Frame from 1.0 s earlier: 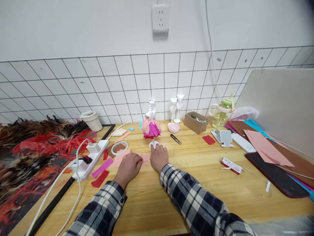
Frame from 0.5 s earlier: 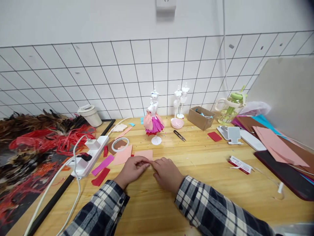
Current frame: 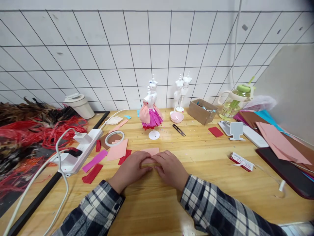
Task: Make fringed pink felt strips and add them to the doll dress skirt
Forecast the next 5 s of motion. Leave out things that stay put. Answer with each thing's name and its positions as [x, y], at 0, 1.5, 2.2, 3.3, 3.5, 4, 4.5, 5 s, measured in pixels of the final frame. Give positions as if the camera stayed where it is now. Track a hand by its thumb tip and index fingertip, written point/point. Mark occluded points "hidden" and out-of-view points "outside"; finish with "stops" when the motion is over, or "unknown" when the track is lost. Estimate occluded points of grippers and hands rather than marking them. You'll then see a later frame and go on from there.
pink felt piece: [152, 153] [152, 158] [153, 160] [153, 161] [153, 161] [155, 162] stops
left hand: [150, 168]/[152, 157] [147, 163]/[151, 163] [148, 163]/[150, 161] [147, 160]/[151, 158] [147, 160]/[150, 154] [150, 163]/[152, 166] [150, 161]/[150, 162] [150, 161]/[148, 159]
right hand: [157, 167]/[151, 158] [154, 167]/[155, 163] [159, 162]/[156, 159] [160, 163]/[156, 160] [160, 162]/[157, 157] [160, 162]/[159, 157] [160, 163]/[160, 166] [162, 163]/[162, 158]

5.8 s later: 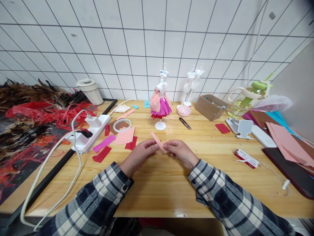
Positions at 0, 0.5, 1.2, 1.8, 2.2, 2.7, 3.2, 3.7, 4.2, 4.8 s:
pink felt piece: [158, 142] [153, 143] [151, 139] [150, 138] [149, 138] [145, 134] [150, 127] [151, 133] stops
black thread snips: [185, 123] [185, 123] [185, 123] [185, 123] [187, 128] [177, 142] [172, 138] [162, 146] [161, 142] [162, 143]
left hand: [159, 145]/[162, 144] [159, 144]/[159, 146] [159, 146]/[158, 146] [158, 145]/[157, 146] [157, 144]/[156, 145] [153, 139]/[152, 141] [158, 131]/[156, 132] [158, 136]/[157, 136] stops
right hand: [163, 146]/[161, 149] [159, 149]/[160, 151] [179, 134]/[178, 136] [188, 122]/[193, 123] [190, 129]/[191, 127] [167, 142]/[166, 140] [168, 142]/[169, 133] [163, 144]/[161, 151] stops

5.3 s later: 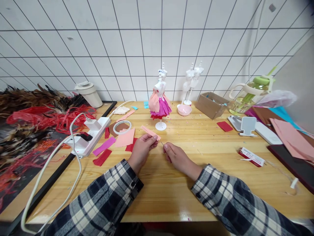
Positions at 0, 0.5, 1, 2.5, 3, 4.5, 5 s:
left hand: [158, 137]/[157, 137] [162, 141]/[160, 142] [160, 139]/[159, 140] [161, 139]/[160, 140] [162, 141]/[161, 143] [162, 139]/[161, 140] [161, 139]/[161, 140]

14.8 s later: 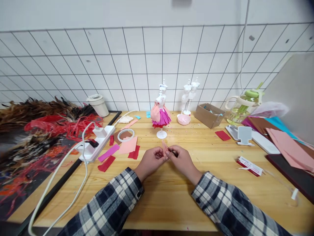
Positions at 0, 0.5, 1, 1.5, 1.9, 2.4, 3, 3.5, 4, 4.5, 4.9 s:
pink felt piece: [165, 150] [163, 149] [162, 150] [166, 150] [166, 148] [167, 148] [165, 151] [161, 146] [154, 141] stops
black thread snips: [173, 152] [174, 149] [173, 151] [176, 146] [178, 145] [178, 145] [178, 147] [177, 146] [165, 152] stops
left hand: [170, 158]/[167, 157] [164, 150]/[164, 149] [169, 154]/[167, 148] [161, 149]/[164, 145] [163, 149]/[165, 147] [168, 160]/[169, 153] [166, 154]/[168, 149] [166, 153]/[166, 149] [159, 147]/[158, 146] [162, 148]/[160, 145] [162, 148]/[160, 145]
right hand: [167, 152]/[166, 154] [168, 150]/[165, 147] [167, 152]/[166, 153] [171, 147]/[170, 149] [173, 145]/[172, 146] [174, 145]/[173, 146] [173, 146]/[172, 147] [173, 145]/[172, 144] [166, 154]/[165, 160] [166, 153]/[167, 162] [166, 153]/[169, 163]

